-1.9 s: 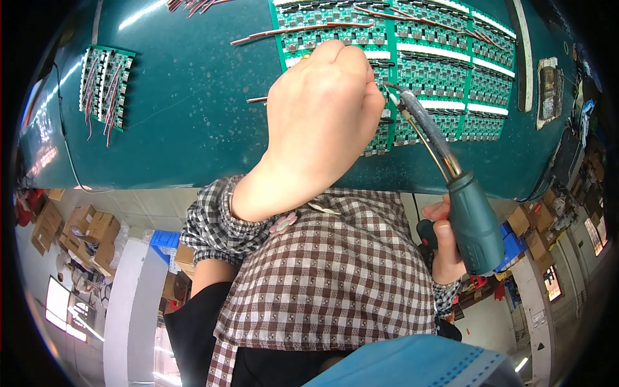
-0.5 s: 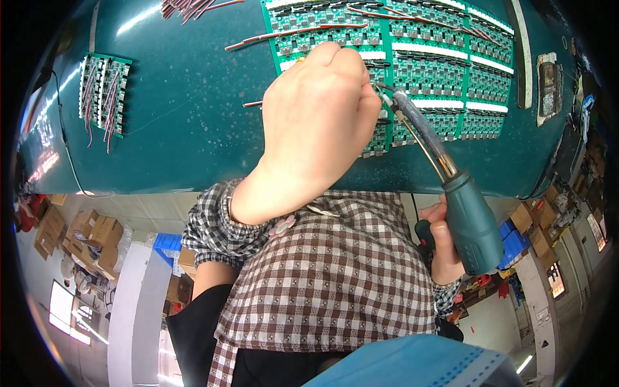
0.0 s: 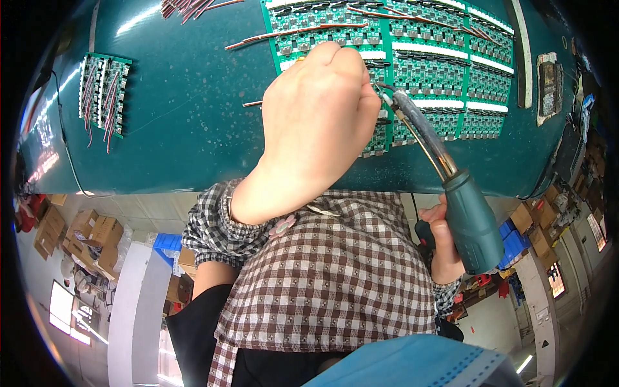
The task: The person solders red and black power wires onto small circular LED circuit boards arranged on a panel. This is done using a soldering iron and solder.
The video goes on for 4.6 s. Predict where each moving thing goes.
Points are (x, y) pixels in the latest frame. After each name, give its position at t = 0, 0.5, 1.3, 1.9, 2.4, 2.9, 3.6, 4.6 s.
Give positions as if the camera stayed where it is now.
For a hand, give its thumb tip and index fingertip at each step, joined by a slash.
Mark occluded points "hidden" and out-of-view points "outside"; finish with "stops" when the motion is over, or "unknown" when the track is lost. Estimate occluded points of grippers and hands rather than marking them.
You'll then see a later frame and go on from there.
green soldering gun: (460, 192) (459, 191) (462, 195) (460, 193) (458, 192) (457, 192) (460, 194) (533, 176)
left hand: (357, 84)/(355, 83) (356, 84)/(354, 83) (353, 84)/(351, 83) (357, 86)/(353, 85) (357, 88)/(353, 85) (358, 87)/(354, 87) (356, 87)/(352, 87) (316, 88)/(314, 84)

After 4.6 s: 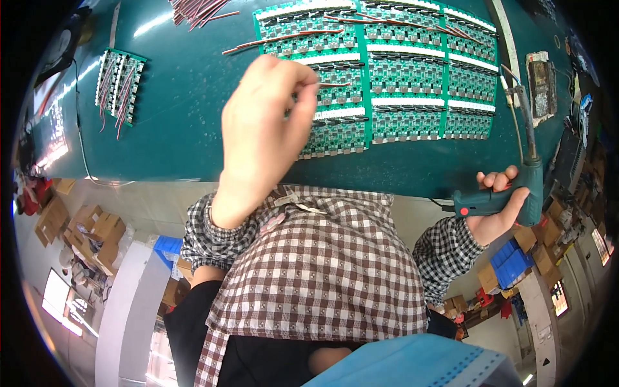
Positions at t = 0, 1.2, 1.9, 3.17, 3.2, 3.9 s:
green soldering gun: (530, 176) (546, 171) (549, 167) (445, 200) (444, 199) (426, 196)
left hand: (308, 88)/(306, 84) (376, 152)/(396, 135) (251, 2)/outside (299, 121)/(296, 116) (299, 122)/(296, 116) (300, 122)/(294, 121)
right hand: (527, 193)/(510, 168) (544, 190)/(533, 165) (544, 185)/(532, 160) (425, 231)/(429, 189) (423, 230)/(427, 188) (403, 228)/(411, 192)

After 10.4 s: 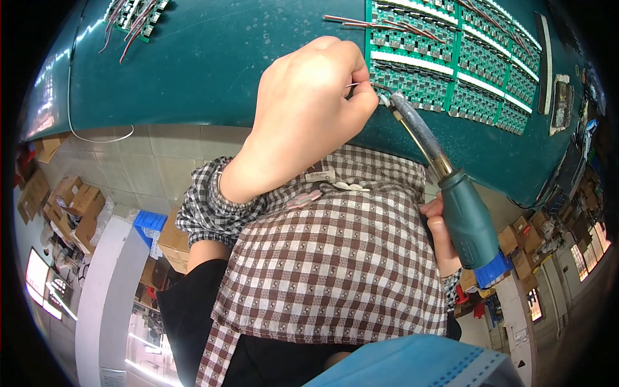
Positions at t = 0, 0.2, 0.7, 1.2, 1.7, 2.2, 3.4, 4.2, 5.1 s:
green soldering gun: (456, 190) (455, 189) (459, 192) (458, 192) (454, 191) (455, 193) (502, 169) (500, 181) (490, 188)
left hand: (353, 83)/(351, 80) (352, 83)/(350, 78) (353, 84)/(350, 81) (354, 86)/(351, 81) (354, 85)/(351, 82) (353, 85)/(350, 82) outside (334, 38)/(330, 30) (353, 88)/(357, 88)
right hand: (426, 219)/(439, 189) (424, 220)/(438, 189) (425, 222)/(438, 193) (425, 224)/(437, 191) (425, 221)/(432, 200) (424, 222)/(435, 196) (484, 198)/(485, 169) (479, 210)/(482, 177) (470, 216)/(473, 177)

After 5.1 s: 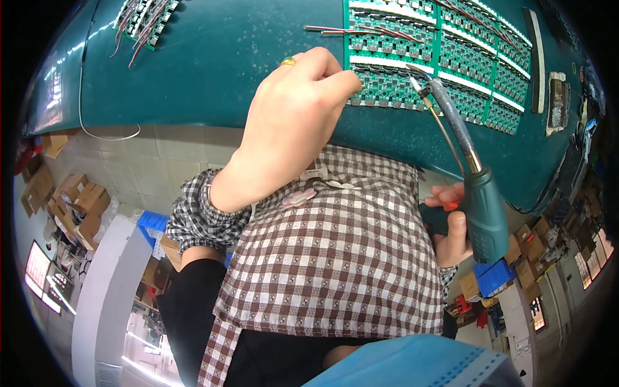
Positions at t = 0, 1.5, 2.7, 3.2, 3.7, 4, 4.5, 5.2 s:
green soldering gun: (480, 187) (459, 189) (454, 189) stops
left hand: (341, 92)/(344, 92) (354, 86)/(350, 84) stops
right hand: (459, 215)/(464, 177) (431, 218)/(442, 188) (424, 217)/(436, 188) (423, 215)/(436, 188) (427, 219)/(441, 187) (426, 220)/(439, 187) stops

